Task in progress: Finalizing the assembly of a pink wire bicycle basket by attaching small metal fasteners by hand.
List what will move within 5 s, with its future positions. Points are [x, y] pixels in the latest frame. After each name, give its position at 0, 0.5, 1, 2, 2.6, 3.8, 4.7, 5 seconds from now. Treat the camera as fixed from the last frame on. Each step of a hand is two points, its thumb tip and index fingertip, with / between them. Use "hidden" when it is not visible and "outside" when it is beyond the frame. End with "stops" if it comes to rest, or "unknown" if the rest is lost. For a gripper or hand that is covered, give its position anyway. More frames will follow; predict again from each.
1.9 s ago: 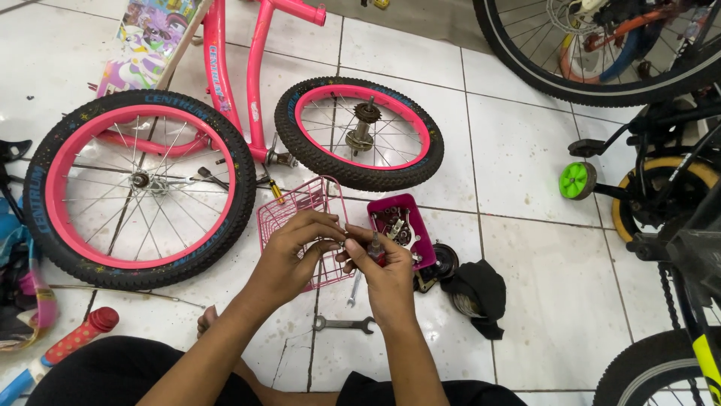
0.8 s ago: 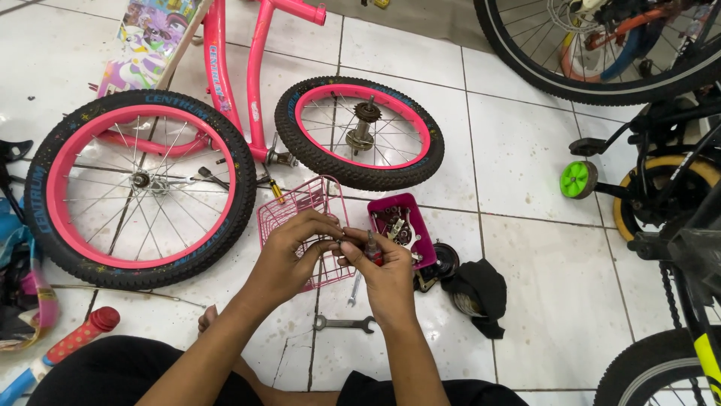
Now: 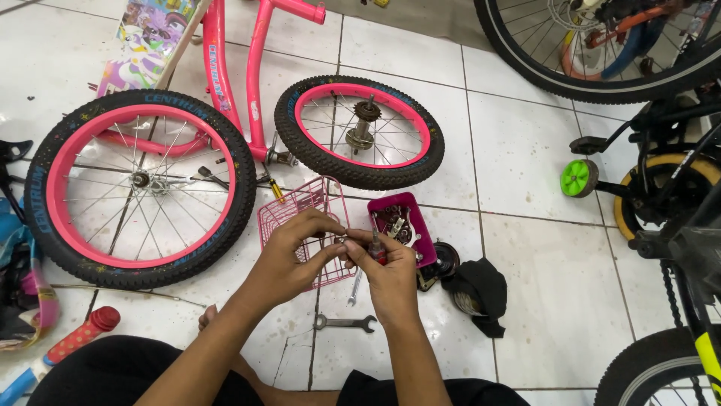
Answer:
pink wire basket: [304, 230] [304, 230] [304, 230] [304, 230] [304, 230] [307, 244] [330, 254] [333, 247]
short red-handled screwdriver: [377, 250] [378, 249] [389, 268] [403, 291] [402, 292] [399, 295] [408, 288] [416, 287]
small metal fastener: [341, 239] [343, 240] [408, 255] hidden hidden hidden hidden hidden
left hand: [344, 248]/[347, 234] [339, 242]/[343, 237] [400, 262]/[405, 253] [393, 290]/[393, 285] [391, 297]/[391, 290] [278, 235]/[251, 253] [332, 257]/[294, 264] [334, 250]/[304, 261]
right hand: [350, 246]/[351, 232] [347, 244]/[346, 232] [425, 246]/[420, 256] [403, 293]/[406, 287] [406, 292]/[408, 287] [356, 243]/[322, 262] [408, 298]/[410, 296] [411, 302]/[411, 307]

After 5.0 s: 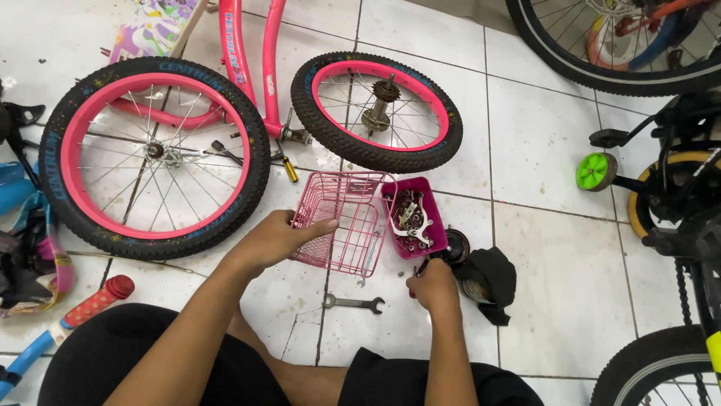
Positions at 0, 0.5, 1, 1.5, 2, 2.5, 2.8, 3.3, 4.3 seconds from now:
short red-handled screwdriver: [421, 268] [399, 250] [354, 250] stops
left hand: [342, 225]/[311, 235] [348, 226]/[320, 237] [347, 231]/[317, 245] [349, 231]/[317, 246] [350, 235]/[315, 248] stops
right hand: [415, 283]/[415, 288] [399, 259]/[400, 246] [336, 259]/[333, 252] [337, 258]/[333, 251] [337, 258]/[334, 248] [341, 251]/[340, 242] [340, 250]/[338, 243] [340, 253]/[339, 243] [335, 253]/[333, 256]

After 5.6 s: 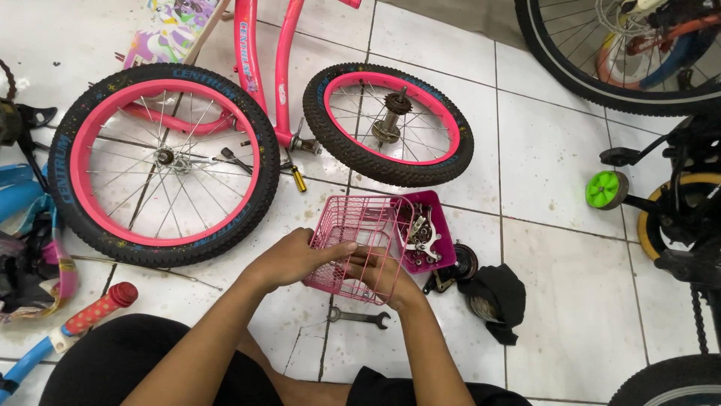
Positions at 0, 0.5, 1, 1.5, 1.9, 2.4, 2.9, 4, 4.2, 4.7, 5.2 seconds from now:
left hand: [359, 249]/[323, 258] [355, 248]/[322, 258] [353, 242]/[320, 256] [359, 244]/[323, 254] [359, 244]/[324, 253] [359, 244]/[323, 253] [359, 244]/[321, 251] [356, 240]/[316, 245] stops
right hand: [346, 269]/[340, 255] [341, 276]/[342, 270] [342, 272]/[341, 262] [342, 271]/[342, 255] [343, 264]/[342, 252] [342, 262]/[341, 251] [343, 270]/[346, 252] [345, 260]/[350, 245] [346, 253]/[350, 250] [341, 271]/[348, 255] [340, 272]/[343, 253]

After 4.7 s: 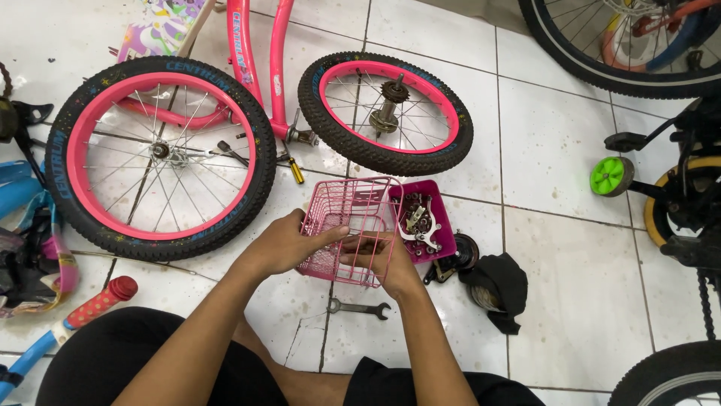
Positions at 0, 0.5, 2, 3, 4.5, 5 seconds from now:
left hand: [352, 232]/[312, 235] [350, 229]/[311, 237] [347, 231]/[306, 253] [344, 230]/[307, 252] [346, 225]/[315, 241] [347, 224]/[316, 241]
right hand: [341, 263]/[347, 247] [340, 264]/[342, 245] [343, 263]/[348, 245] [348, 243]/[346, 238] [341, 250]/[343, 247] [342, 255]/[344, 243]

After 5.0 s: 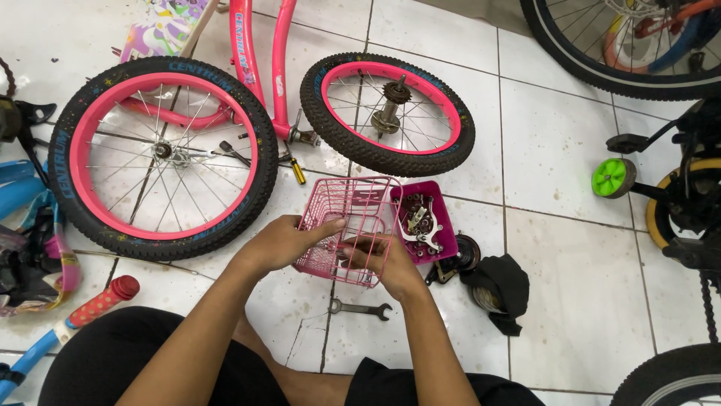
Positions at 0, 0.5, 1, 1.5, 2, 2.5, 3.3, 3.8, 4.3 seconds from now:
right hand: [344, 256]/[346, 244] [344, 260]/[351, 229] [349, 245]/[345, 241] [344, 249]/[343, 242] [341, 258]/[347, 234] [344, 254]/[345, 241] [344, 250]/[346, 245] [341, 263]/[345, 245] [339, 259]/[344, 235]

